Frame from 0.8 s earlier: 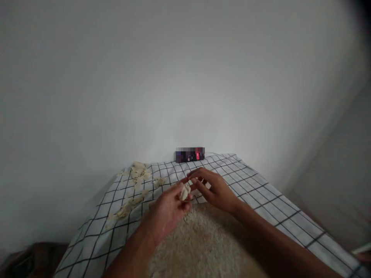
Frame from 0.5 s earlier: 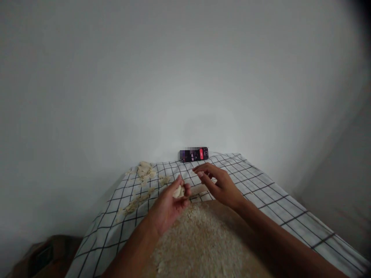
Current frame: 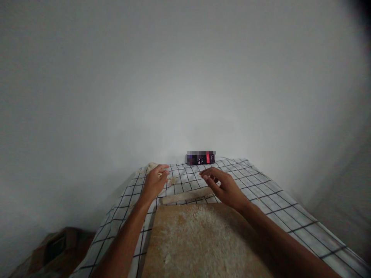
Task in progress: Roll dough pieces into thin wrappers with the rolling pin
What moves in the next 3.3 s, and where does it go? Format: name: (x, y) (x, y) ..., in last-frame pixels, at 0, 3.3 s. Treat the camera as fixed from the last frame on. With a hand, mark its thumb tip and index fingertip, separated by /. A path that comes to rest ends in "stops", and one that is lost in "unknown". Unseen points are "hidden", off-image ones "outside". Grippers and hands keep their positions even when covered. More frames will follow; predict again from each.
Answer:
left hand: (172, 171)/(171, 171) (203, 192)/(201, 200)
right hand: (204, 177)/(201, 181) (223, 184)/(220, 182)

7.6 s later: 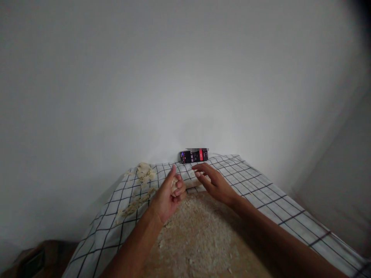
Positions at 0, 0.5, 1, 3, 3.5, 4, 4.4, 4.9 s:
small lump of pale dough: (175, 186) (182, 185) (179, 192) (177, 196) (181, 192) (184, 189) (176, 199) (178, 193)
left hand: (179, 165)/(177, 181) (187, 169)/(189, 173) (186, 171)/(183, 174) (187, 170)/(177, 192) unknown
right hand: (196, 173)/(190, 171) (196, 173)/(191, 170) (195, 174)/(191, 174) (192, 178)/(190, 181) stops

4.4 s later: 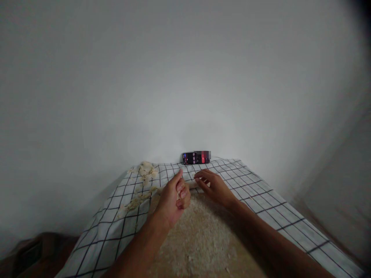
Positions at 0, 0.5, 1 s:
small lump of pale dough: (179, 197) (180, 191) (181, 186)

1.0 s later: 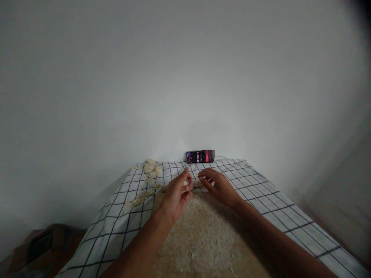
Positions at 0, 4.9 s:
small lump of pale dough: (185, 184) (205, 181)
left hand: (193, 166)/(187, 175) (200, 174)/(203, 178)
right hand: (199, 178)/(198, 180) (196, 185)/(195, 174)

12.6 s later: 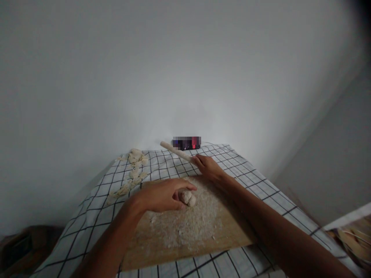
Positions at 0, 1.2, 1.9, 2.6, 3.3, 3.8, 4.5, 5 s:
wooden rolling pin: (182, 155) (184, 189) (187, 190) (189, 206) (186, 192) (185, 188) (187, 197) (187, 196)
left hand: (185, 209)/(194, 192) (170, 172)/(173, 175) (168, 181)/(173, 175) (172, 200)/(177, 189) (168, 185)/(172, 178) (168, 179)/(172, 174) (171, 193)/(173, 181) (170, 190)/(175, 184)
right hand: (192, 158)/(193, 166) (195, 191)/(199, 186) (204, 177)/(208, 188) (205, 196)/(207, 203) (202, 178)/(207, 188) unknown

